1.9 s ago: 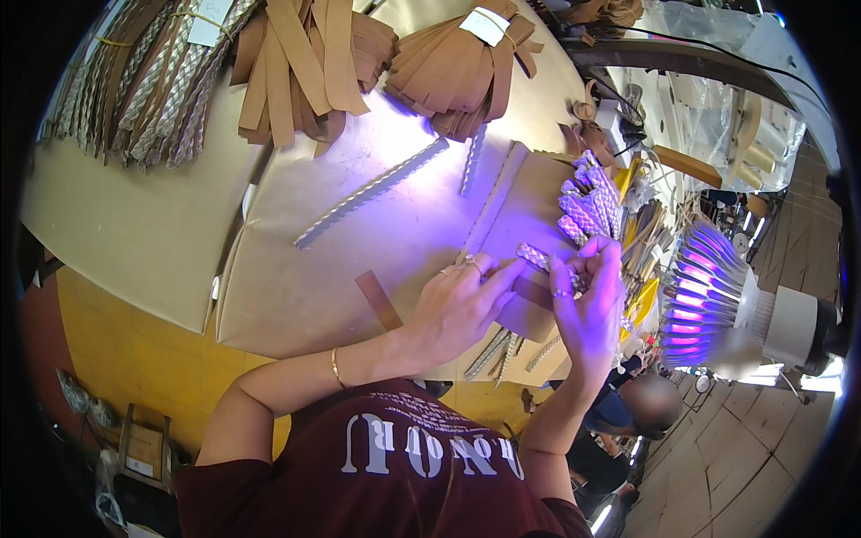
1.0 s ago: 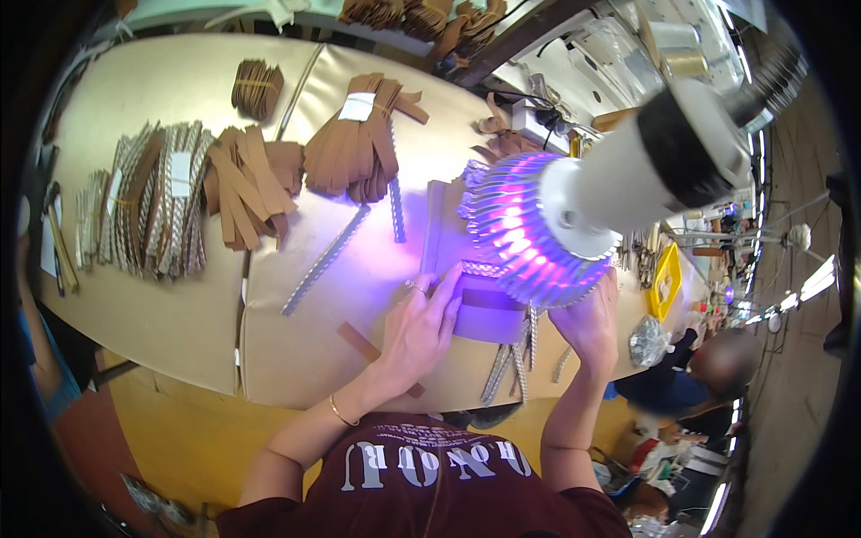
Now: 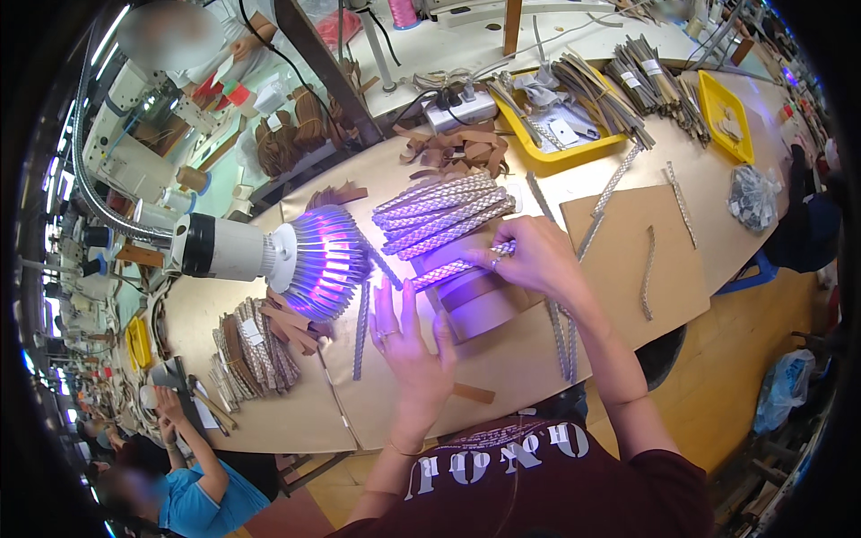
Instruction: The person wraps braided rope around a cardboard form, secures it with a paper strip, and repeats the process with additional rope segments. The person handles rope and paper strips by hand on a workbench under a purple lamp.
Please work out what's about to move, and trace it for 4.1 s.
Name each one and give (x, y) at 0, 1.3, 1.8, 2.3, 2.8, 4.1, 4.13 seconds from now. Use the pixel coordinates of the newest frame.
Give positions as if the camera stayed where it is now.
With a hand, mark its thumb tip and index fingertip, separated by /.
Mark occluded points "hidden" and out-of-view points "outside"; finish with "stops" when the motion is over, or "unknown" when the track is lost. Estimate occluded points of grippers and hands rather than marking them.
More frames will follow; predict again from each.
silver braided rope segment: (460, 265) (467, 272) (469, 269) (447, 220) (462, 234) stops
left hand: (438, 316)/(407, 282) (480, 311)/(445, 263) (486, 311)/(446, 266) (452, 274)/(402, 228) (437, 315)/(427, 296) (421, 347)/(414, 331) (427, 346)/(421, 330)
right hand: (472, 257)/(507, 254) (493, 255)/(509, 271) (489, 264)/(507, 279) (489, 187)/(499, 202) (509, 280)/(520, 264) (590, 281)/(596, 279) (590, 280)/(594, 280)

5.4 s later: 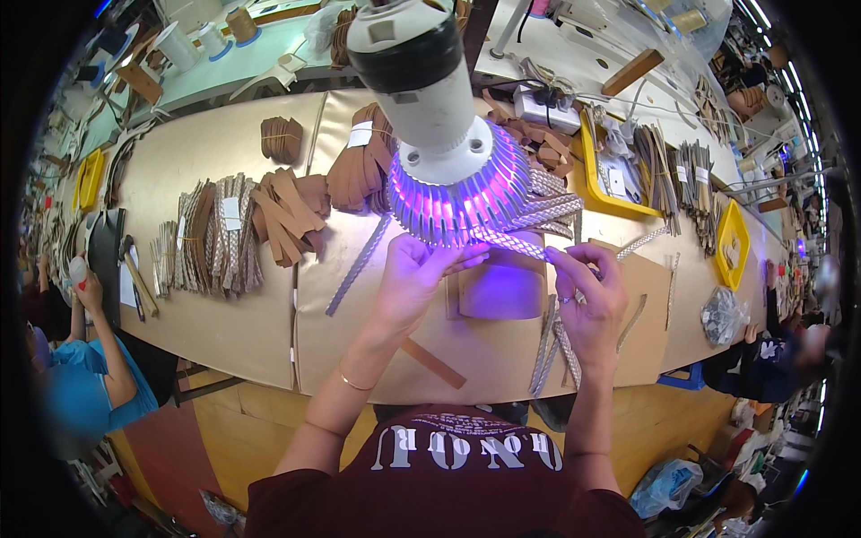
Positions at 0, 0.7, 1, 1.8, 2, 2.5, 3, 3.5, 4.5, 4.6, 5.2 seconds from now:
silver braided rope segment: (522, 247) (529, 260) (529, 260) (528, 261) (522, 260) (514, 262) (506, 258) (514, 266) (512, 273) (515, 273) (506, 274)
left hand: (457, 237)/(473, 245) (489, 294)/(487, 264) (497, 301)/(495, 265) (493, 297)/(488, 260) (487, 295)/(490, 254) (469, 289)/(479, 253) (459, 292)/(465, 251) (504, 315)/(498, 262) (509, 332)/(508, 281) stops
right hand: (557, 274)/(554, 246) (545, 260)/(561, 267) (539, 257)/(554, 266) (534, 259)/(552, 269) (529, 263)/(544, 258) (534, 256)/(550, 264) (523, 256)/(543, 265) (537, 263)/(553, 270) (536, 269)/(543, 283) (540, 269)/(549, 282) (538, 279)/(539, 298)

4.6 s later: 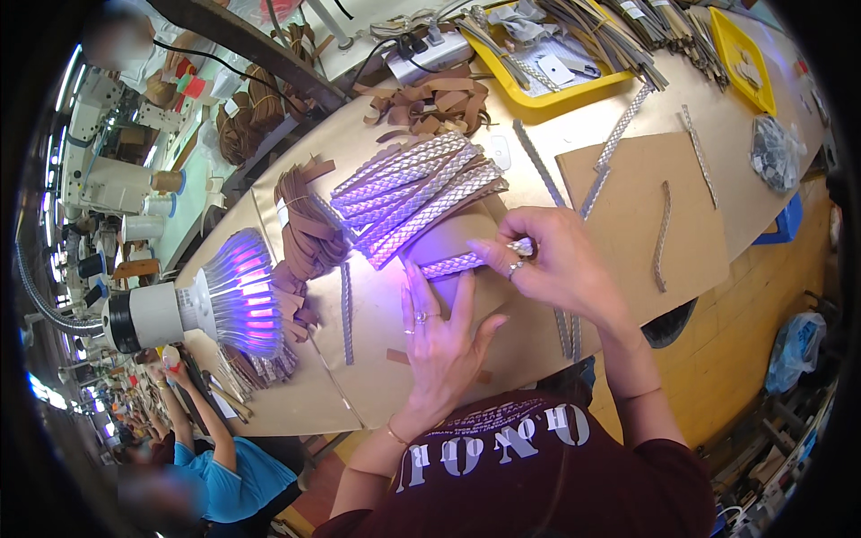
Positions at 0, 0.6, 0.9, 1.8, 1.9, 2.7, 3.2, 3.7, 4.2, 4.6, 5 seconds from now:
silver braided rope segment: (464, 262) (464, 262) (462, 265) (456, 263) (456, 260) (452, 278) (456, 277) (456, 276) (455, 277) (441, 285) (414, 194)
left hand: (500, 317)/(466, 270) (499, 317)/(461, 270) (500, 324)/(461, 272) (500, 315)/(460, 267) (486, 319)/(451, 273) (496, 326)/(457, 282) (506, 326)/(461, 281) (509, 327)/(462, 281) (514, 328)/(461, 281) (503, 330)/(450, 288) (465, 261)/(386, 214)
right hand: (477, 253)/(506, 252) (498, 251)/(522, 262) (495, 256)/(514, 269) (484, 253)/(507, 267) (482, 255)/(506, 267) (464, 270)/(496, 276) (472, 267)/(504, 272) (473, 263)/(502, 268) (472, 262)/(508, 259) (475, 256)/(486, 257) (485, 138)/(493, 146)

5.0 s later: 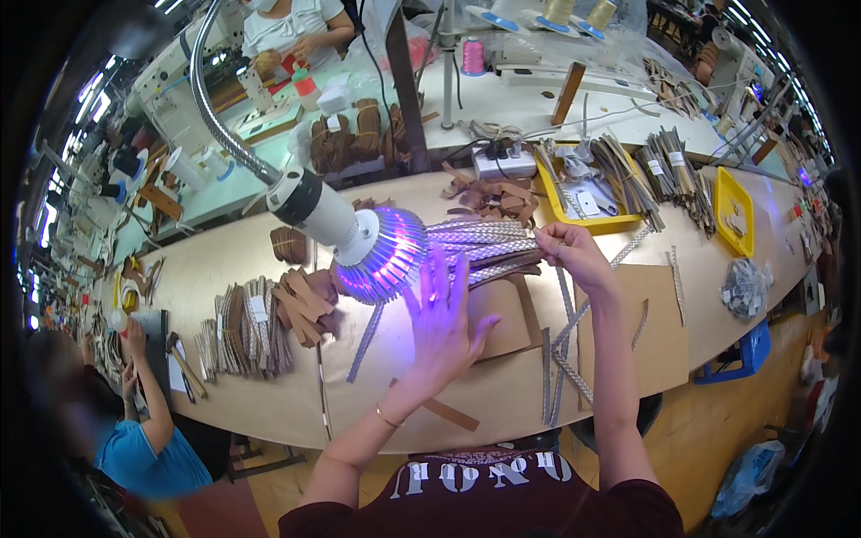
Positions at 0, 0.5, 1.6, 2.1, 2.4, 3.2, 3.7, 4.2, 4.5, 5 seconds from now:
silver braided rope segment: (487, 250) (482, 269) stops
brown paper strip: (447, 412) (447, 412) (447, 412) (435, 404) (306, 362) (488, 381) (498, 303) (484, 299) stops
brown paper strip: hidden hidden hidden (440, 417) (440, 417) (440, 417) (440, 417) (440, 417) (424, 406) (442, 410)
left hand: (496, 315)/(460, 258) (441, 315)/(429, 277) (470, 430)/(472, 419) (411, 399)/(419, 394) (263, 359)/(275, 347) (476, 387)/(487, 360) (449, 308)/(454, 284) (418, 383)/(413, 364) (416, 396)/(411, 386) (430, 408)/(428, 400)
right hand: (535, 234)/(536, 242) (590, 250)/(591, 255) (495, 437)/(489, 421) (494, 440)/(487, 423) (484, 436)/(485, 421) (520, 367)/(514, 363) (564, 281)/(556, 280) (572, 317)/(572, 310) (469, 407)/(469, 390) (455, 421)/(459, 410)

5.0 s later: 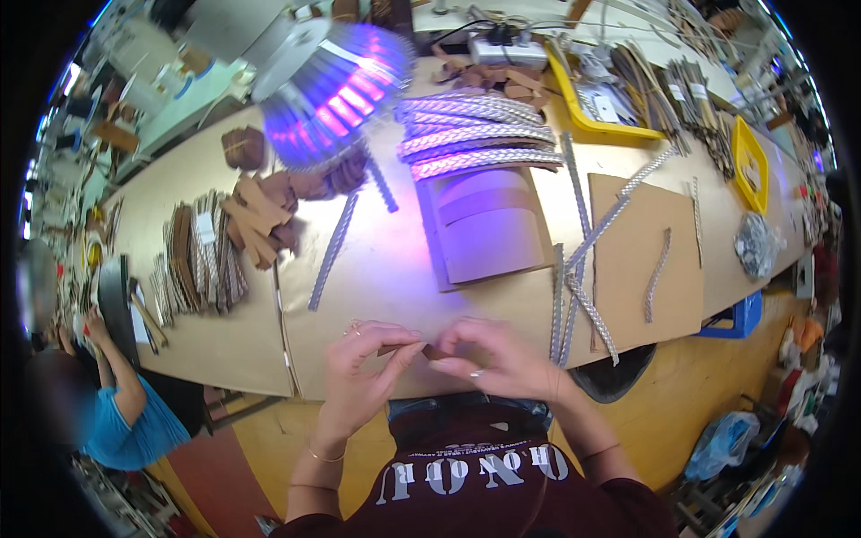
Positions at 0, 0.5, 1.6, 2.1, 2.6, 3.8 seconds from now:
silver braided rope segment: (597, 233) (597, 233) (583, 206) (524, 258) (503, 226) (524, 208)
brown paper strip: (429, 351) (520, 232) (495, 243) stops
left hand: (413, 344)/(411, 335) (428, 234)/(427, 225) (450, 332)/(447, 312) (426, 290)/(426, 262) (394, 224)/(391, 190) (483, 262)/(473, 228)
right hand: (445, 362)/(450, 346) (543, 223)/(544, 214) (602, 189)/(597, 181) (547, 239)/(555, 228) (539, 247)/(549, 206) (489, 202)/(497, 184)

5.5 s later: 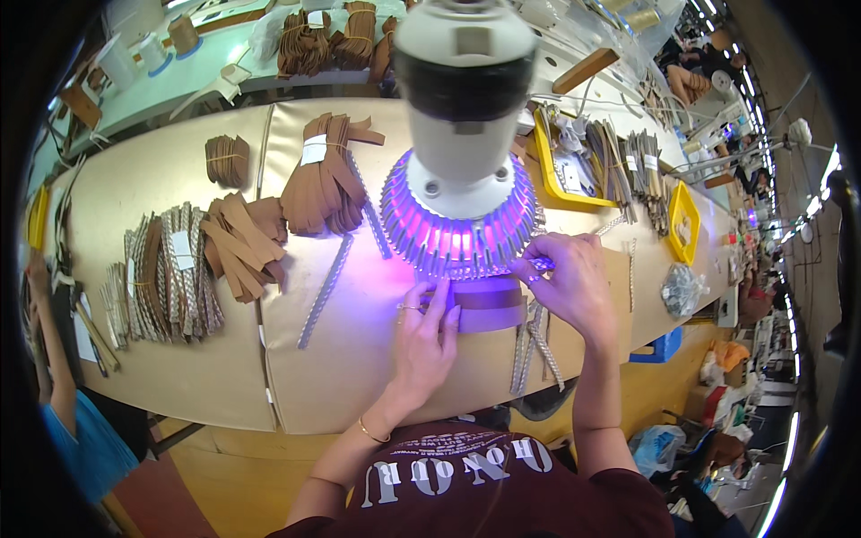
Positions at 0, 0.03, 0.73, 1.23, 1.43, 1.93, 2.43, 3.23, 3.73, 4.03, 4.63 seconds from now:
silver braided rope segment: (495, 272) (494, 271) (485, 267) (484, 267) (476, 271) (490, 268) (488, 266) (475, 268) (470, 270) (466, 268) (498, 263)
left hand: (454, 310)/(446, 276) (453, 309)/(446, 276) (446, 306)/(437, 269) (477, 318)/(463, 278) (479, 319)/(463, 279) (481, 319)/(466, 279) (475, 319)/(458, 279) (467, 321)/(444, 278) (468, 326)/(441, 281) (477, 330)/(440, 281) (476, 324)/(448, 275)
right hand: (514, 265)/(532, 266) (513, 264)/(532, 265) (503, 263)/(521, 264) (503, 261)/(522, 262) (491, 263)/(503, 266) (515, 265)/(529, 265) (515, 260)/(525, 261) (503, 253)/(500, 267) (496, 256)/(493, 268) (488, 254)/(487, 265) (555, 251)/(528, 255)

